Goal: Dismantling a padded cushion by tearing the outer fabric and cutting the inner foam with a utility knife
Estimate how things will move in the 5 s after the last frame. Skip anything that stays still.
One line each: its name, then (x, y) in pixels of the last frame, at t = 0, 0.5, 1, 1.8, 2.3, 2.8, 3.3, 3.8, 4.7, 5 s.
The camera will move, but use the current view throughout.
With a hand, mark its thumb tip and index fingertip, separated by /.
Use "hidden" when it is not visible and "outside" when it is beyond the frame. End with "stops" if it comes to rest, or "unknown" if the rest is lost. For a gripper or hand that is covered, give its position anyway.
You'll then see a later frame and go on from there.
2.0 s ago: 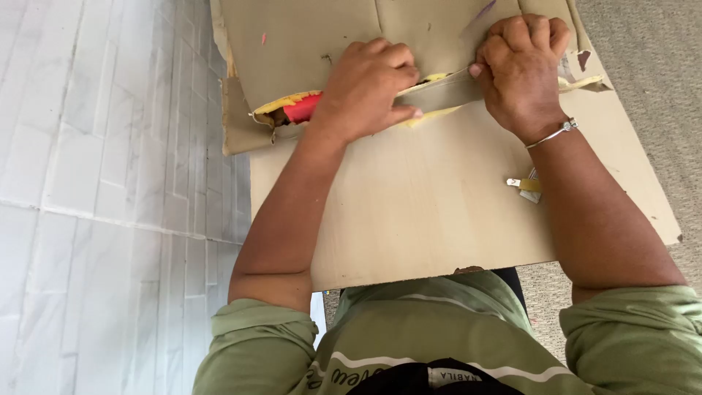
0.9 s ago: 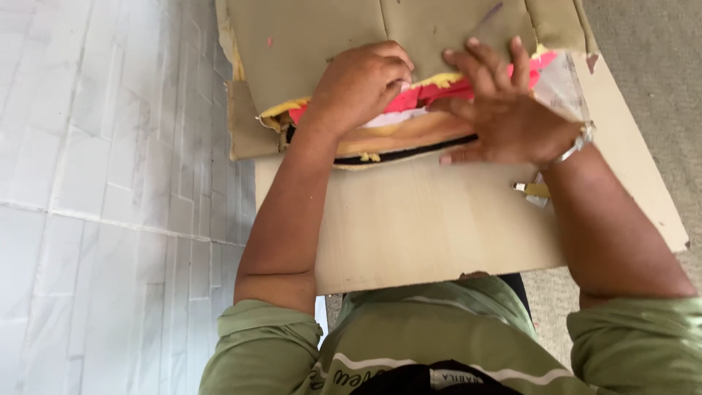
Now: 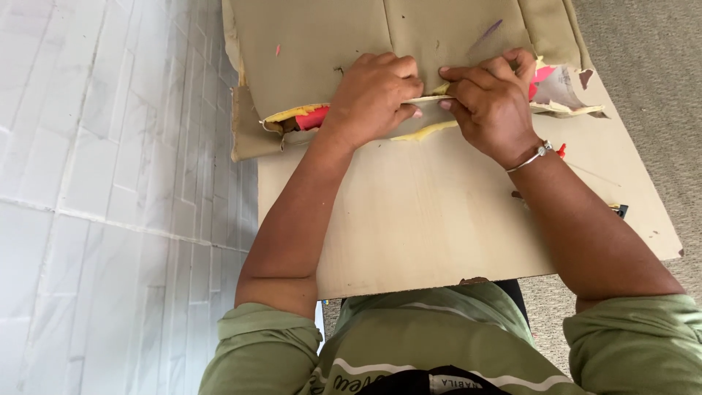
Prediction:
left hand: (418, 115)/(407, 99) (419, 105)/(412, 94) (432, 89)/(422, 89) (448, 86)/(444, 84) (447, 79)/(443, 82) (446, 78)/(438, 85) (414, 72)/(422, 58) (384, 96)/(390, 96) (384, 112)/(368, 104) (354, 118)/(342, 106)
right hand: (439, 93)/(454, 97) (447, 84)/(460, 89) (459, 91)/(460, 79) (490, 86)/(489, 62) (476, 80)/(491, 81) (470, 87)/(482, 72) (471, 78)/(479, 76) (443, 94)/(405, 88) (408, 84)/(396, 91) (404, 90)/(395, 92)

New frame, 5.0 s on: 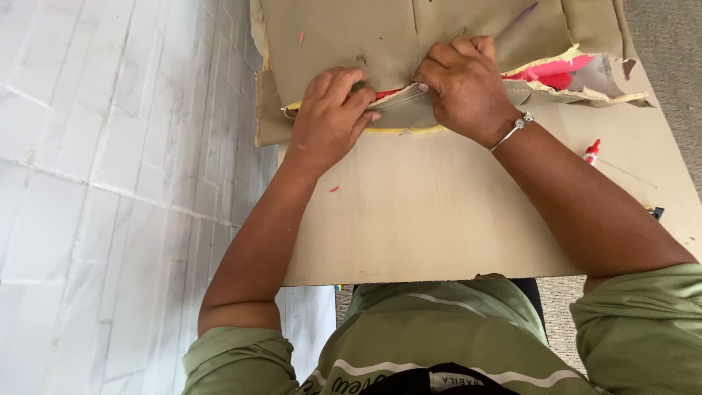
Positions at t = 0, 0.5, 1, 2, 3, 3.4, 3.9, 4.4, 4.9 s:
beige padded cushion: (439, 53) (436, 52) (437, 52) (436, 51) (438, 48) (438, 47) (437, 35) (439, 33) (440, 43)
left hand: (378, 108)/(367, 96) (366, 89)/(358, 105) (357, 120)/(348, 104) (348, 95)/(336, 99) (328, 113)/(318, 120) (329, 106)/(315, 86) outside outside outside/(417, 2)
right hand: (431, 80)/(422, 82) (390, 96)/(397, 87) (391, 87)/(398, 91) (408, 99)/(361, 93) (406, 94)/(362, 96) (406, 94)/(362, 96) (410, 96)/(373, 98) (413, 94)/(393, 100) (409, 94)/(402, 87)

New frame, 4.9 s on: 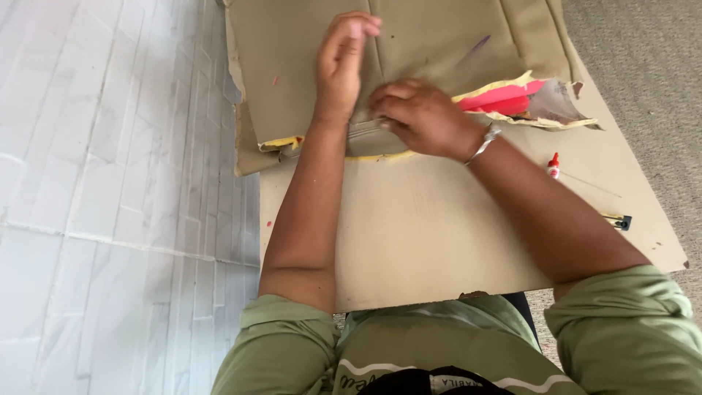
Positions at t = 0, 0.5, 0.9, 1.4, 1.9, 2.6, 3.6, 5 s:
beige padded cushion: (401, 72) (399, 76) (398, 69) (396, 66) (395, 70) (395, 64) (396, 59) (396, 86)
left hand: (354, 27)/(376, 38) (421, 76)/(410, 82) (428, 141)/(415, 111) (431, 120)/(413, 114) (430, 119)/(412, 114) (431, 111)/(413, 110) stops
right hand: (378, 121)/(371, 114) (430, 137)/(422, 107) (437, 132)/(421, 113) (444, 101)/(450, 106) (452, 119)/(455, 97) (466, 104)/(482, 100) (458, 114)/(474, 102) (618, 196)/(602, 189)

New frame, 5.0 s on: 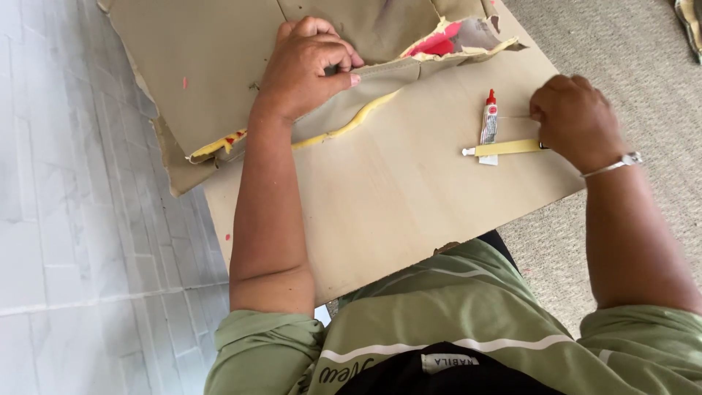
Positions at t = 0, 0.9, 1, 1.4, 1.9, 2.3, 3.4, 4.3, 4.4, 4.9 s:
beige padded cushion: (313, 60) (311, 56) (306, 53) (303, 41) (303, 40) (303, 38) (312, 57) (313, 53) stops
thin needle-like stick: (524, 116) hidden hidden hidden hidden hidden (408, 59) (387, 69) (381, 65) (371, 68)
right hand: (553, 120)/(538, 116) (517, 2)/outside outside (411, 12)/(395, 6) (397, 44)/(385, 31) (391, 52)/(384, 66) (420, 80)/(390, 44) (387, 78)/(374, 27) (388, 77)/(376, 50) (382, 84)/(373, 75)

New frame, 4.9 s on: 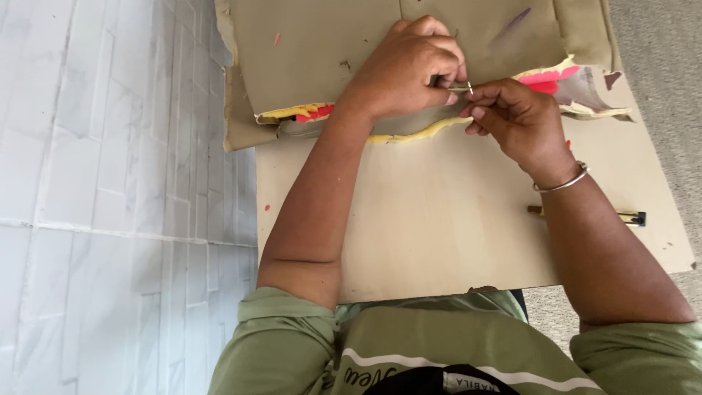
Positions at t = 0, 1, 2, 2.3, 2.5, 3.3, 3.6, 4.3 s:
thin needle-like stick: (471, 91) hidden (456, 168) (456, 166) (454, 169) (495, 81) (505, 98) hidden
left hand: (456, 102)/(432, 88) (456, 104)/(433, 91) (455, 104)/(434, 91) (456, 102)/(434, 91) (455, 102)/(434, 92) (456, 99)/(433, 90) (456, 99)/(433, 90) (479, 92)/(460, 77)
right hand: (475, 110)/(469, 98) (454, 187)/(447, 194) (466, 173)/(453, 172) (466, 171)/(452, 171) (464, 172)/(451, 174) (501, 100)/(500, 90) (528, 107)/(516, 105) (522, 91)/(518, 90)

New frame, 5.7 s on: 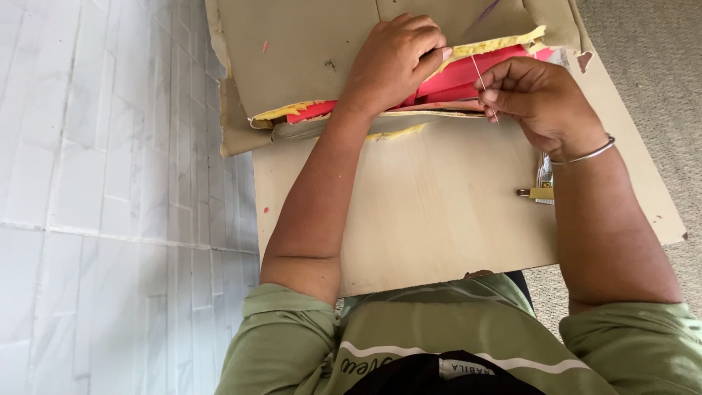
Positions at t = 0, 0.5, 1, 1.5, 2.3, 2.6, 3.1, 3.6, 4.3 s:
beige padded cushion: (399, 56) (399, 53) (397, 50) (397, 49) (396, 43) (396, 43) (395, 37) (390, 39) (394, 31)
thin needle-like stick: (483, 86) (477, 105) (490, 98) hidden hidden hidden outside outside outside
right hand: (484, 98)/(483, 85) (492, 109)/(474, 103) (492, 86)/(486, 80) (487, 82)/(475, 68) (520, 61)/(528, 48) (550, 60)/(556, 47) (454, 13)/(452, 2) (427, 15)/(424, 10) (426, 14)/(421, 11)

